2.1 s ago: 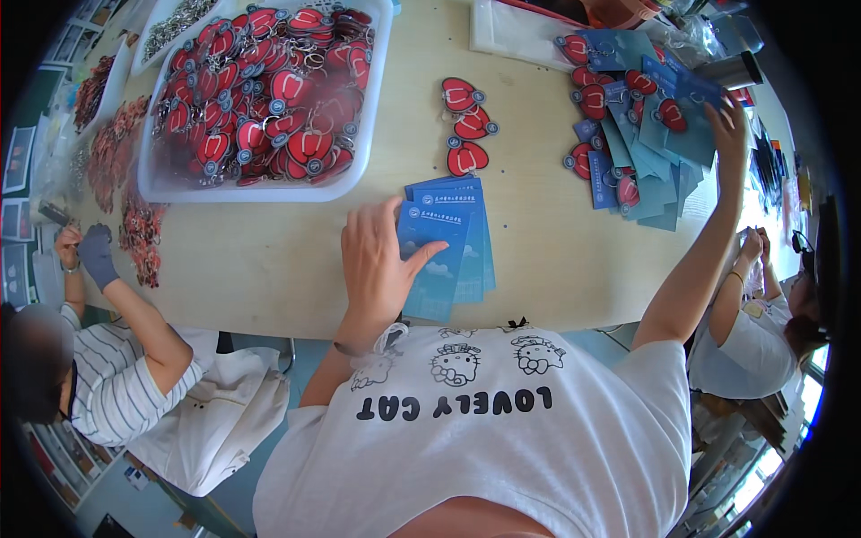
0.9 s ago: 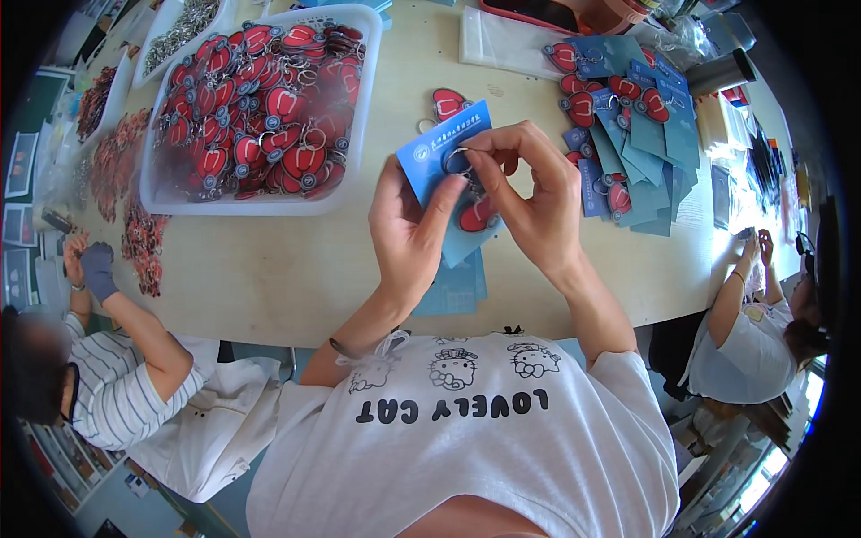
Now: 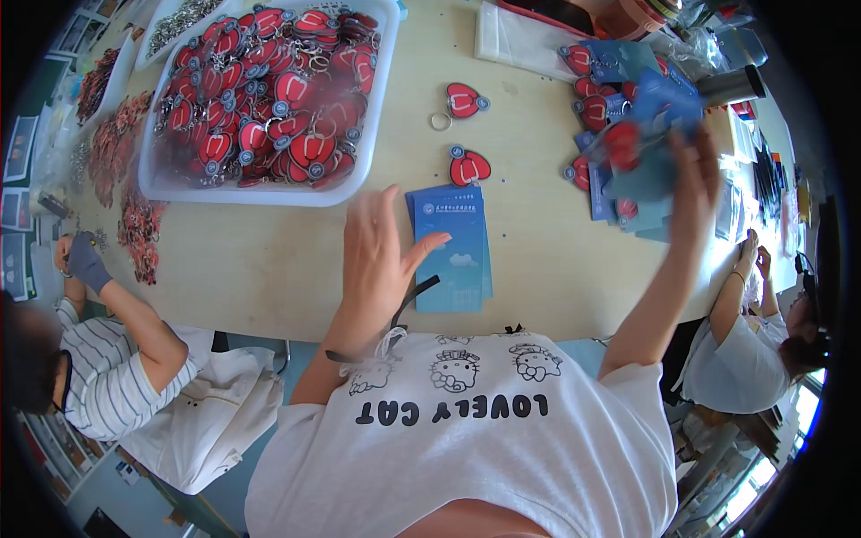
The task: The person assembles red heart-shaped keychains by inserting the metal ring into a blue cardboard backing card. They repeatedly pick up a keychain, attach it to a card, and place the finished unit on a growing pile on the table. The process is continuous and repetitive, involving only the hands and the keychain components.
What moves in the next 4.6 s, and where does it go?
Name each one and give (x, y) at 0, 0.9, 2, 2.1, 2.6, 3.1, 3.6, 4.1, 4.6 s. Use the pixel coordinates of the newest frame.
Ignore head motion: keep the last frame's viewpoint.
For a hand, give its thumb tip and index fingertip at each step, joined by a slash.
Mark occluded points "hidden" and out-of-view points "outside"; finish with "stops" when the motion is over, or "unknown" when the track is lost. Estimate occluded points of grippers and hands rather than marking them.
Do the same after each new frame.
blue backing card: (448, 250) (444, 244) (475, 171) (475, 178) (575, 156) hidden hidden hidden hidden
red heart keychain: (463, 101) (467, 101) (485, 208) (487, 219) (514, 161) hidden hidden hidden hidden
blue backing card: hidden hidden (466, 264) (466, 264) (453, 230) (449, 227) (424, 234) (424, 228) (445, 204)
red heart keychain: (470, 168) (470, 168) (470, 168) (470, 168) (470, 168) (470, 168) (525, 97) (529, 102) (533, 100)
left hand: (447, 230)/(410, 188) (415, 240)/(406, 229) (465, 167)/(459, 146) (465, 167)/(461, 142) (461, 214)/(434, 172) (440, 216)/(410, 194) (405, 224)/(400, 213) (405, 218)/(401, 203) (425, 198)/(420, 183)
right hand: (676, 137)/(684, 116) (470, 133)/(464, 125) (499, 155)/(529, 125) (498, 157)/(537, 115) (600, 150)/(624, 89) (588, 129)/(580, 95) (527, 110)/(523, 87) (545, 95)/(547, 78) (534, 82)/(550, 83)

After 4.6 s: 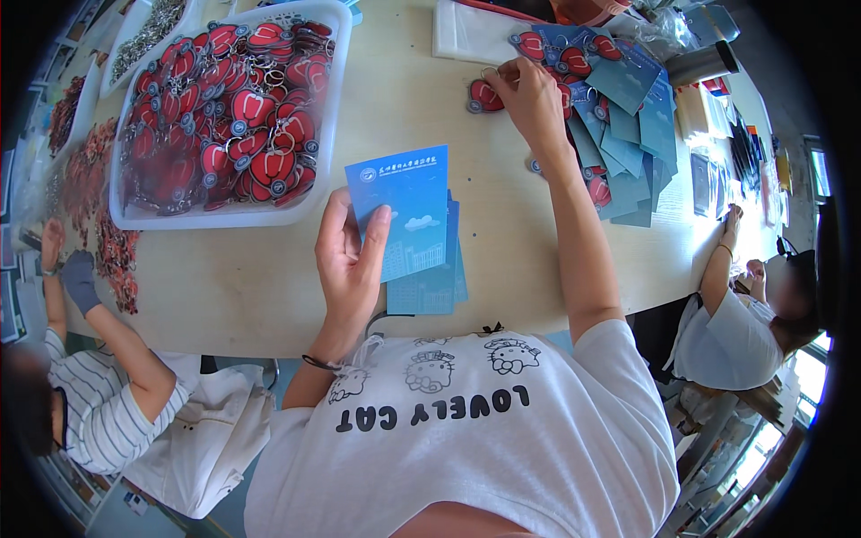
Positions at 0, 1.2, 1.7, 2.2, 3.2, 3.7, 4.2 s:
blue backing card: (402, 213) (411, 166) (420, 181) (663, 104) hidden hidden hidden
red heart keychain: (487, 94) (430, 194) (438, 229) (664, 106) hidden hidden hidden
pile of carded keychains: (608, 117) (608, 117) (608, 117) (608, 117) (612, 137) (628, 138) (617, 133)
left hand: (384, 208)/(378, 192) (401, 168)/(400, 151) (409, 181)/(389, 137) (420, 318)/(430, 239) (500, 202)/(510, 146) (505, 83)/(505, 34) (476, 69)/(485, 27)
right hand: (490, 75)/(507, 73) (432, 146)/(449, 129) (430, 180)/(427, 148) (664, 80)/(681, 65) (586, 102)/(584, 74) (568, 145)/(563, 104) (613, 172)/(603, 127)

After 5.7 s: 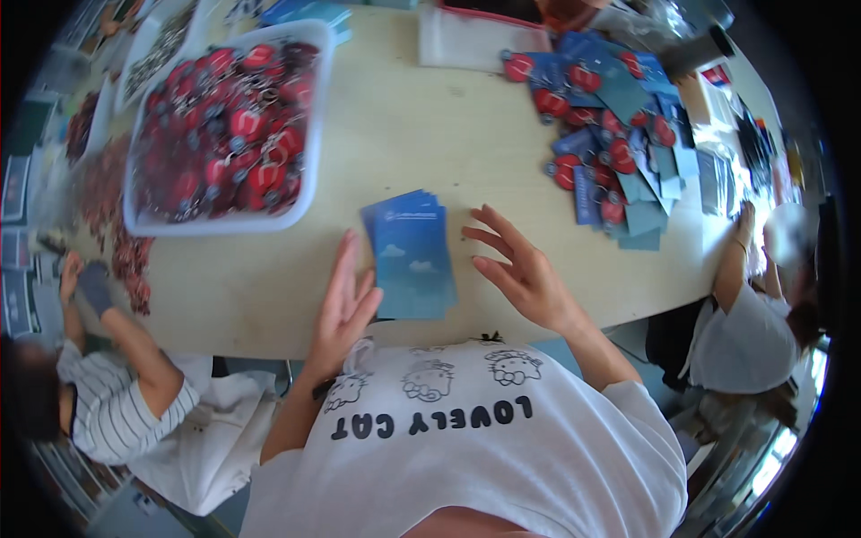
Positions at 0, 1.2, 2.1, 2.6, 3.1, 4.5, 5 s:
small stack of blue cards: (410, 256) (378, 21) (343, 10) stops
stack of clear plastic bags: (474, 40) (474, 40) (474, 40) (481, 49) (454, 83) (434, 234) (434, 234)
blue card with heart keychain: hidden hidden hidden hidden hidden (562, 92) (512, 121)
left hand: (379, 296)/(356, 240) (405, 247)/(417, 225) (413, 218)/(419, 196) (441, 36)/(414, 29) (423, 86)/(412, 71) (544, 111)/(534, 92) (501, 130)/(502, 112)
right hand: (481, 262)/(486, 207) (392, 35)/(402, 18) (523, 13)/(524, 3) (525, 49)/(533, 41) (540, 48)/(540, 32) (582, 98)/(577, 71) (527, 148)/(518, 126)

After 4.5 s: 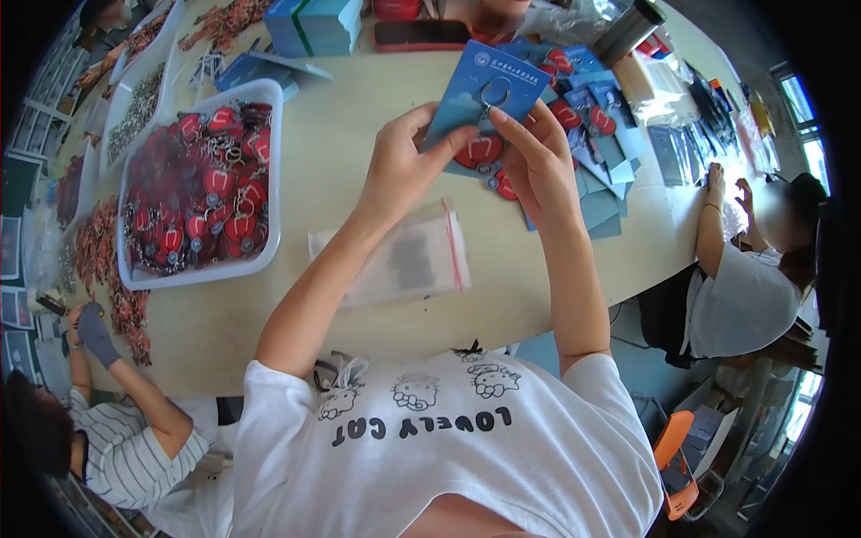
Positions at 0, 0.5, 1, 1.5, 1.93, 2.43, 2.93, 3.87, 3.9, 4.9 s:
blue card with heart keychain: (484, 108) (445, 145) (438, 140) (447, 142) (535, 117) (528, 103) (521, 99) (479, 126) (473, 136) (410, 175)
clear plastic bag: hidden hidden hidden hidden hidden (399, 249) (397, 238) (391, 226) (388, 223) (390, 194)
left hand: (470, 130)/(462, 114) (433, 155)/(435, 138) (429, 156)/(428, 139) (436, 168)/(427, 145) (419, 269)/(407, 229) (398, 258)/(392, 236) (379, 227)/(378, 226) (378, 222)/(372, 221) (378, 221)/(371, 219) (386, 194)/(382, 192)
right hand: (501, 109)/(496, 85) (462, 167)/(455, 148) (458, 164)/(455, 142) (461, 164)/(459, 151) (558, 101)/(560, 111) (538, 115)/(535, 106) (525, 116)/(523, 112) (497, 146)/(499, 123) (497, 159)/(497, 128) (449, 149)/(443, 158)

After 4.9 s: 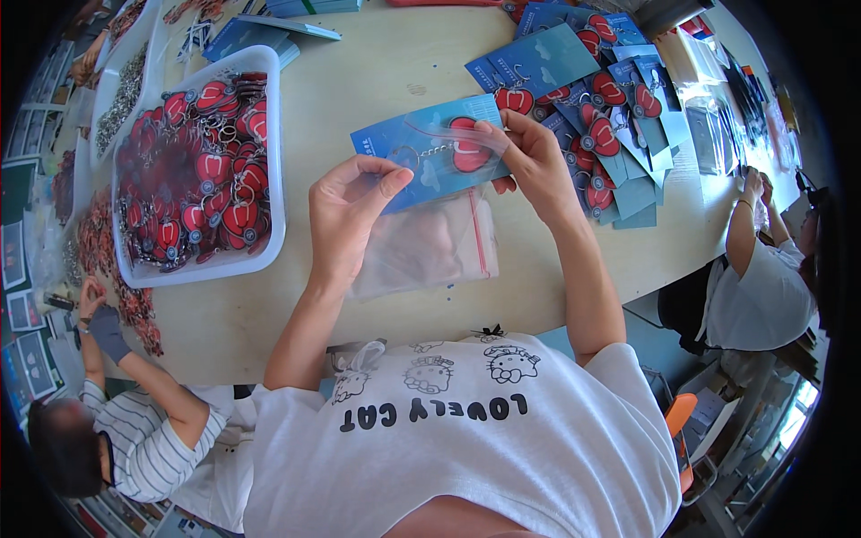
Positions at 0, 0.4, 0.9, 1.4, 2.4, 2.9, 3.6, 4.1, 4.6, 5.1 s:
blue card with heart keychain: (433, 151) (443, 138) (506, 107) (519, 92) (480, 178) (444, 180) (416, 190) (385, 45) stops
clear plastic bag: (410, 175) (420, 178) (420, 186) (427, 189) (467, 187) (446, 179) (417, 189) (386, 45) stops
blue card with heart keychain: (534, 65) (534, 65) (534, 65) (534, 65) (534, 65) (534, 65) (534, 65) (534, 66) (558, 28) (482, 50)
left hand: (406, 175)/(401, 172) (409, 180)/(404, 176) (406, 177)/(407, 180) (410, 176)/(413, 179) (429, 194)/(427, 192) (432, 177)/(431, 172) (438, 149)/(434, 143) (445, 112)/(436, 86) (534, 32)/(518, 19) (432, 43)/(433, 51)
right hand: (480, 123)/(471, 130) (498, 123)/(497, 120) (551, 102)/(545, 89) (563, 98)/(555, 83) (507, 164)/(507, 144) (499, 162)/(503, 154) (507, 167)/(486, 154) (561, 49)/(575, 21) (607, 53)/(611, 43) (530, 97)/(503, 85)

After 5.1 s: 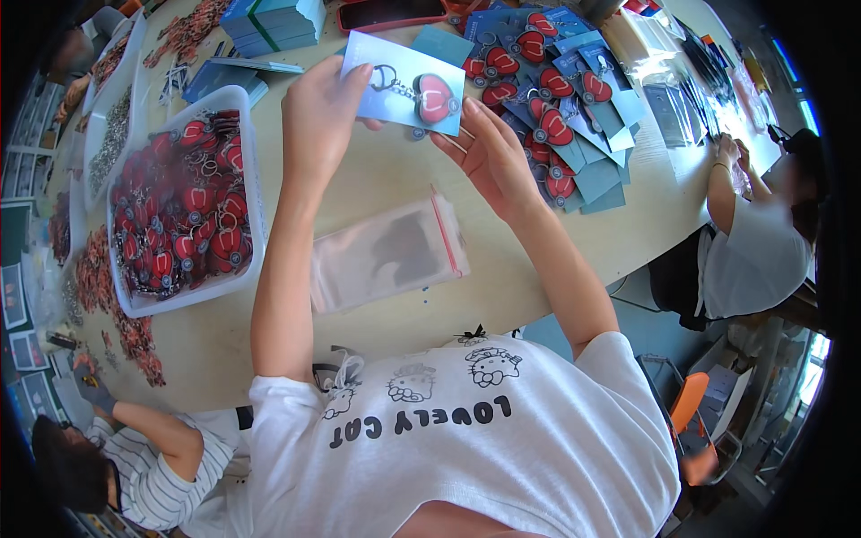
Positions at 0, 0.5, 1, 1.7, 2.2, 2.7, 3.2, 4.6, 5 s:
blue card with heart keychain: (402, 82) (407, 165) (395, 189) (388, 183) (444, 137) (476, 140) (478, 148) (454, 197) (477, 294)
clear plastic bag: hidden hidden hidden hidden hidden (376, 242) (376, 247) (373, 246) (343, 250)
left hand: (372, 65)/(377, 72) (367, 158)/(375, 165) (350, 176)/(362, 186) (347, 182)/(360, 185) (380, 211)/(357, 184) (396, 235)/(379, 207) (382, 226)/(374, 221) (394, 226)/(391, 215) (376, 265)/(367, 252)
right hand: (471, 98)/(449, 93) (457, 157)/(479, 171) (442, 190)/(439, 130) (440, 167)/(449, 164) (489, 137)/(483, 154) (521, 137)/(511, 150) (523, 143)/(513, 153) (499, 195)/(497, 177) (543, 282)/(537, 272)

